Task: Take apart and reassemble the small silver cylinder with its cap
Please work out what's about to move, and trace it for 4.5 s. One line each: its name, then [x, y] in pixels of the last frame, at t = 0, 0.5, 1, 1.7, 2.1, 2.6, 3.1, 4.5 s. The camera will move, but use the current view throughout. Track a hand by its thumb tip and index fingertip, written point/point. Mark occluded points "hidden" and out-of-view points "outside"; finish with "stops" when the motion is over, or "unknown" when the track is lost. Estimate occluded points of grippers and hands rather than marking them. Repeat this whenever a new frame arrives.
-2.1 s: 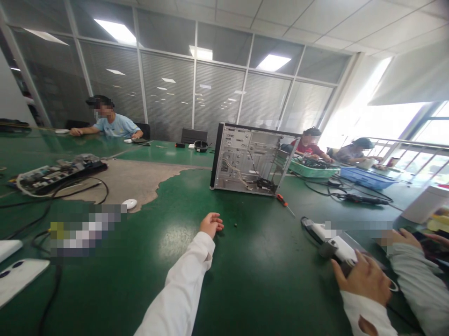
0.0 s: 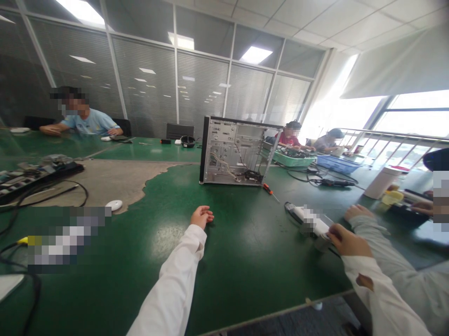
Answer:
small silver cylinder: [306, 229] [306, 229] [294, 222] [215, 213] [216, 212] [216, 215] stops
left hand: [209, 215]/[209, 208] [209, 215]/[209, 209] [209, 216]/[209, 209] [217, 221]/[216, 209] [219, 220]/[217, 209] [217, 215]/[216, 207] [214, 212]/[219, 210] [218, 214]/[219, 213]
right hand: [329, 233]/[331, 234] [321, 231]/[321, 224] [296, 226]/[292, 220] [220, 224]/[219, 202] [220, 226]/[216, 207] [219, 228]/[219, 205] [216, 230]/[219, 207] [215, 231]/[218, 207]

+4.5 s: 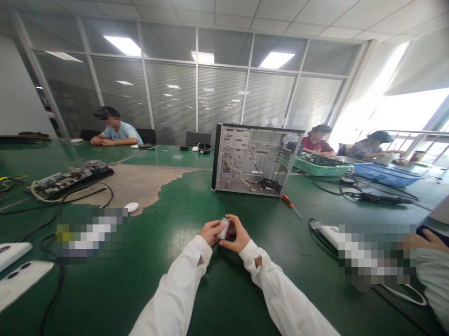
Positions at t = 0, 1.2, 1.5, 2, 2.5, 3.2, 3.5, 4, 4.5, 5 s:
left hand: [226, 225]/[227, 223] [221, 218]/[226, 219] [222, 218]/[227, 221] [222, 218]/[227, 222] [224, 226]/[226, 221] [226, 226]/[226, 217] [228, 225]/[227, 217] [224, 222]/[218, 214] [226, 228]/[220, 220] [225, 233]/[232, 225]
right hand: [222, 243]/[227, 217] [228, 226]/[224, 225] [231, 219]/[225, 227] [231, 223]/[226, 225] [230, 224]/[228, 223] [238, 216]/[224, 230] [235, 218]/[221, 234] [234, 221]/[224, 229] [235, 221]/[234, 219] [233, 222]/[238, 220]

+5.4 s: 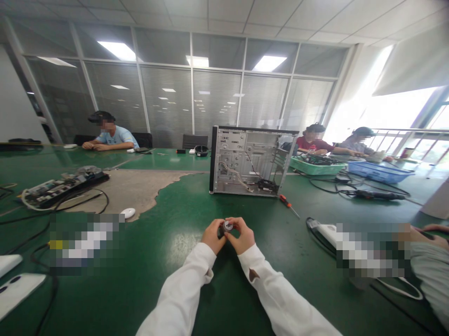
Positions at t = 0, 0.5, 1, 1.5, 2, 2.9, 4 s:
small silver cylinder: [228, 226] [224, 229] [225, 228] [223, 229] [223, 232] [215, 226] [215, 226]
left hand: [226, 236]/[229, 224] [221, 231]/[224, 223] [225, 238]/[226, 228] [227, 241]/[226, 225] [230, 243]/[226, 231] [213, 235]/[217, 218] [211, 235]/[217, 220]
right hand: [226, 234]/[229, 224] [227, 235]/[225, 220] [226, 236]/[227, 223] [226, 232]/[224, 224] [227, 231]/[224, 228] [242, 235]/[236, 228] [245, 234]/[237, 228]

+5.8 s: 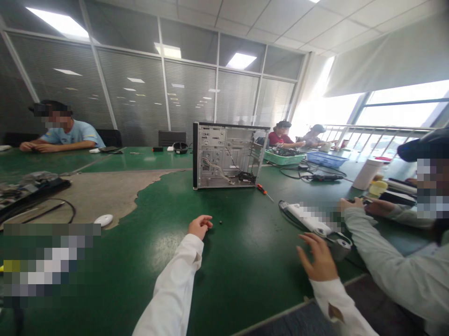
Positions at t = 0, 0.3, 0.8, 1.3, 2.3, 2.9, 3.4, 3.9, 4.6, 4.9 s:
small silver cylinder: [317, 240] [317, 240] [317, 240] [317, 240] [317, 240] [317, 240] [311, 235] [219, 222] [210, 221] [210, 223]
tiny dark cap: [221, 222] [229, 228] [245, 238] [335, 234] [343, 241] hidden hidden [342, 244] stops
right hand: [300, 250]/[301, 237] [233, 236]/[222, 224] [249, 237]/[243, 237] [341, 241]/[338, 234] [342, 243]/[344, 242] [328, 238]/[331, 225] [312, 236]/[309, 229] [223, 229]/[219, 218] [214, 233]/[211, 213] [211, 229]/[211, 214]

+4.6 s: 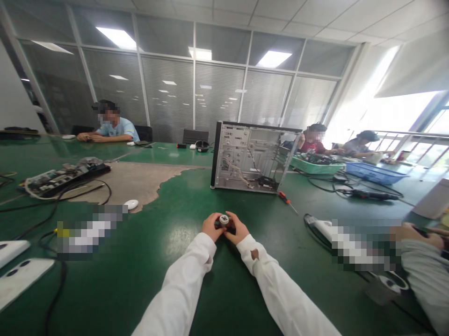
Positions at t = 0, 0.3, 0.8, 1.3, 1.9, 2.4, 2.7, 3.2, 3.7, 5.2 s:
left hand: [224, 230]/[225, 219] [223, 228]/[225, 220] [221, 225]/[226, 218] [222, 230]/[223, 212] [223, 215]/[223, 216] [220, 213]/[220, 213] [221, 215]/[220, 213] [227, 222]/[222, 213] [228, 223]/[224, 213] [232, 229]/[235, 217]
right hand: [227, 233]/[226, 213] [224, 229]/[226, 214] [224, 227]/[227, 214] [224, 231]/[229, 211] [228, 233]/[226, 211] [227, 227]/[230, 212] [231, 220]/[232, 221] [233, 219]/[234, 217] [231, 221]/[232, 213] [231, 220]/[229, 218]

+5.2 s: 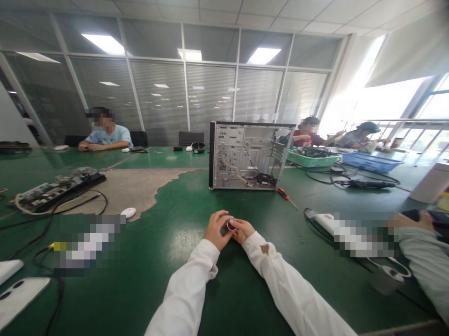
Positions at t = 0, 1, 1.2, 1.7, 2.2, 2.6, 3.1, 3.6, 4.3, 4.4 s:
small silver cylinder: [230, 225] [222, 217] [223, 218] [220, 224] [226, 225] [226, 225] [225, 226] [226, 225] [220, 221] [220, 221]
tiny dark cap: hidden hidden hidden [220, 222] [226, 221] [227, 221] [227, 221] [232, 215] [235, 227] [235, 227]
left hand: [232, 231]/[235, 218] [223, 219]/[217, 217] [225, 223]/[219, 220] [227, 228]/[224, 221] [231, 233]/[227, 224] [230, 233]/[228, 221] [231, 233]/[229, 223] [232, 233]/[230, 222] [223, 226]/[220, 216] [223, 226]/[220, 216]
right hand: [230, 221]/[229, 220] [236, 217]/[233, 217] [236, 218]/[235, 213] [228, 227]/[227, 219] [233, 226]/[232, 220] [232, 226]/[230, 218] [229, 224]/[227, 219] [233, 218]/[231, 215] [237, 230]/[234, 227] [238, 229]/[234, 225]

